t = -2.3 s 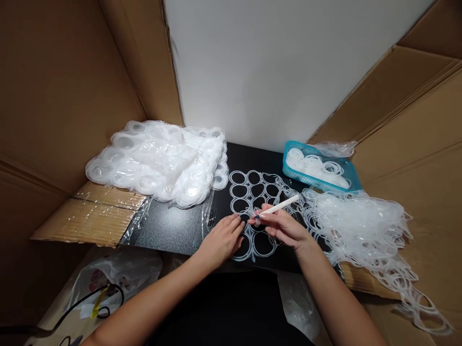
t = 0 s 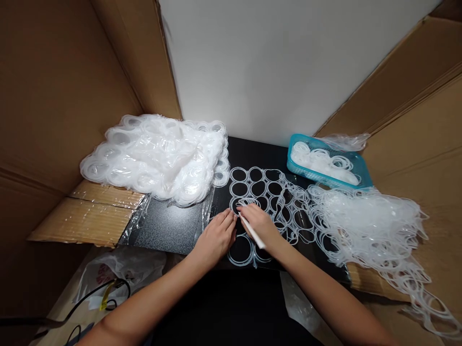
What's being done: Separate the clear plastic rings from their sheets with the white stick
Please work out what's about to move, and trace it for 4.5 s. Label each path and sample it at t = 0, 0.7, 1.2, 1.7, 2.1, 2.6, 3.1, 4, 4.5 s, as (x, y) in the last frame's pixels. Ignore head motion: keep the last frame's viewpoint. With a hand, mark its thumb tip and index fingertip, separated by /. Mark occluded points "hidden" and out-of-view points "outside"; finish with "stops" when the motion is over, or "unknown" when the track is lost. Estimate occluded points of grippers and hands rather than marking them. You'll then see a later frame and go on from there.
white stick: (252, 232) (250, 238) (296, 199) (289, 202) (291, 202) (294, 199) (294, 206) (263, 200) (256, 210)
clear plastic ring sheet with open holes: (261, 213) (262, 213) (260, 218) (260, 220) (259, 219) (259, 218) (258, 217) (261, 226) (259, 226)
bunch of clear plastic rings: (247, 206) (246, 207) (254, 208) (263, 208) (261, 208) (259, 204) (269, 211) hidden hidden
left hand: (234, 229)/(239, 217) (233, 230)/(239, 217) (231, 233)/(238, 219) (234, 236)/(237, 234) (236, 229)/(240, 233) (240, 217)/(248, 211) (243, 223)/(251, 210) (236, 229)/(240, 220) (235, 231)/(239, 222)
right hand: (243, 217)/(236, 218) (241, 221)/(233, 221) (280, 190)/(277, 193) (264, 208)/(271, 209) (266, 208)/(273, 209) (267, 202)/(273, 204) (280, 208)/(282, 206) (242, 207)/(242, 209) (239, 212)/(240, 217)

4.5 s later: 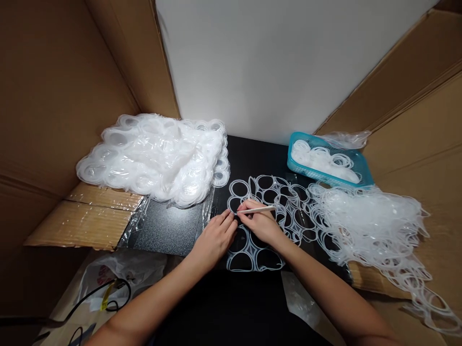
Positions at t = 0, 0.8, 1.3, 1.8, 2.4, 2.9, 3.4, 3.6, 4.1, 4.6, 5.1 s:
white stick: (256, 210) (256, 213) (271, 200) (278, 200) (259, 193) (256, 194) (245, 217) (253, 207) (293, 194) (320, 225) (315, 216)
clear plastic ring sheet with open holes: (260, 226) (261, 227) (260, 226) (261, 227) (260, 225) (259, 224) (259, 224) (258, 225) (260, 224) (271, 223) (265, 225)
bunch of clear plastic rings: hidden hidden hidden hidden hidden hidden hidden hidden (263, 199) (277, 223) (251, 209)
left hand: (235, 231)/(240, 222) (233, 231)/(237, 223) (233, 231)/(238, 228) (233, 227)/(235, 224) (237, 214)/(238, 201) (235, 215)/(237, 201) (235, 214)/(238, 200) (235, 214)/(238, 200) (237, 207)/(240, 198) (279, 217)/(279, 208) (264, 214)/(256, 189)
right hand: (239, 213)/(240, 217) (239, 213)/(243, 218) (253, 193)/(249, 197) (253, 206)/(258, 209) (240, 198)/(241, 201) (240, 197)/(240, 200) (237, 202)/(234, 207) (246, 192)/(240, 193) (268, 195)/(273, 197) (308, 244)/(303, 240) (280, 219)/(285, 225)

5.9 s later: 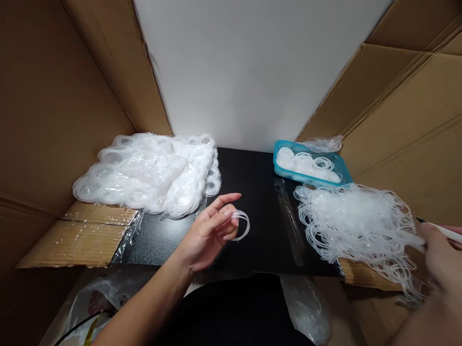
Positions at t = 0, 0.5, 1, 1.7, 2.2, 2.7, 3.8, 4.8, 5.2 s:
white stick: (299, 240) (299, 264) (280, 261) (273, 255) (317, 258) (354, 241) (176, 180) (237, 253) (292, 211)
bunch of clear plastic rings: (239, 226) (248, 230) (247, 228) (246, 225) (265, 163) (297, 153) hidden hidden hidden
clear plastic ring sheet with film: hidden hidden hidden hidden hidden hidden (169, 192) (195, 226) (222, 195)
left hand: (233, 210)/(240, 197) (246, 214)/(250, 201) (254, 223)/(252, 203) (248, 213)/(250, 201) (274, 158)/(273, 153) (291, 160)/(302, 154) (163, 189)/(157, 187) (185, 149)/(187, 155) (168, 125)/(170, 138)

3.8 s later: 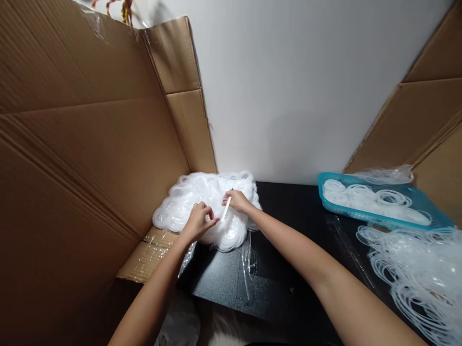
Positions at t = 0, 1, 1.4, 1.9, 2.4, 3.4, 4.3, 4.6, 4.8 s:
white stick: (226, 209) (296, 297) (364, 253) (343, 249) (358, 257) (363, 182) (410, 246) (371, 245) (356, 240)
clear plastic ring sheet with film: (220, 219) (247, 256) (273, 226) (289, 229) (292, 228) (302, 237) (289, 229) stops
left hand: (216, 217)/(212, 214) (236, 183)/(238, 187) (224, 165)/(225, 174) (270, 211)/(278, 211) (262, 259)/(266, 244) (252, 163)/(250, 166) (313, 254)/(318, 244) (325, 271)/(326, 254) (325, 272)/(325, 254)
right hand: (220, 202)/(222, 200) (280, 279)/(279, 268) (322, 238)/(321, 241) (340, 241)/(338, 235) (356, 245)/(349, 239) (357, 169)/(356, 162) (364, 225)/(342, 230) (334, 244)/(338, 248) (329, 245)/(336, 250)

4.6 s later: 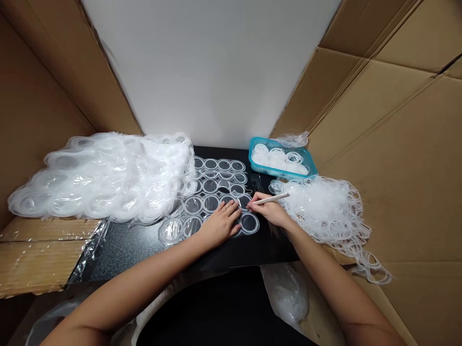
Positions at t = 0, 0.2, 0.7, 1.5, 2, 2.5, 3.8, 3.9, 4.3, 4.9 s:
white stick: (271, 199) (263, 197) (260, 194) (271, 217) (258, 237) (255, 218) (246, 232) (241, 254) (244, 203) (243, 197)
left hand: (241, 225)/(243, 212) (241, 226)/(243, 212) (241, 226)/(243, 212) (243, 247)/(248, 233) (239, 248)/(247, 232) (227, 251)/(230, 236) (222, 254)/(230, 236) (222, 254)/(229, 237) (228, 234)/(227, 216) (226, 233)/(226, 216)
right hand: (248, 204)/(251, 205) (245, 205)/(250, 207) (244, 206)/(247, 207) (250, 224)/(253, 228) (251, 226)/(251, 231) (237, 224)/(237, 228) (230, 234)/(230, 239) (236, 228)/(232, 232) (231, 206)/(231, 210) (227, 207)/(231, 210)

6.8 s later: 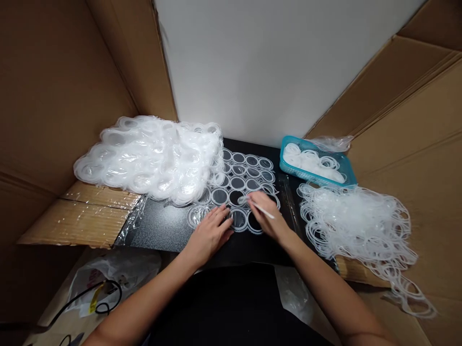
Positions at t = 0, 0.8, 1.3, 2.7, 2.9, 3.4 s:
white stick: (263, 210) (257, 218) (267, 220) (238, 220) (238, 255) (235, 197)
left hand: (231, 231)/(235, 220) (227, 242)/(235, 229) (225, 240)/(235, 230) (214, 250)/(222, 235) (215, 248)/(222, 234) (222, 226)/(220, 211)
right hand: (252, 200)/(247, 204) (238, 223)/(242, 228) (258, 209)/(251, 212) (221, 228)/(223, 233) (221, 233)/(218, 238) (221, 202)/(219, 205)

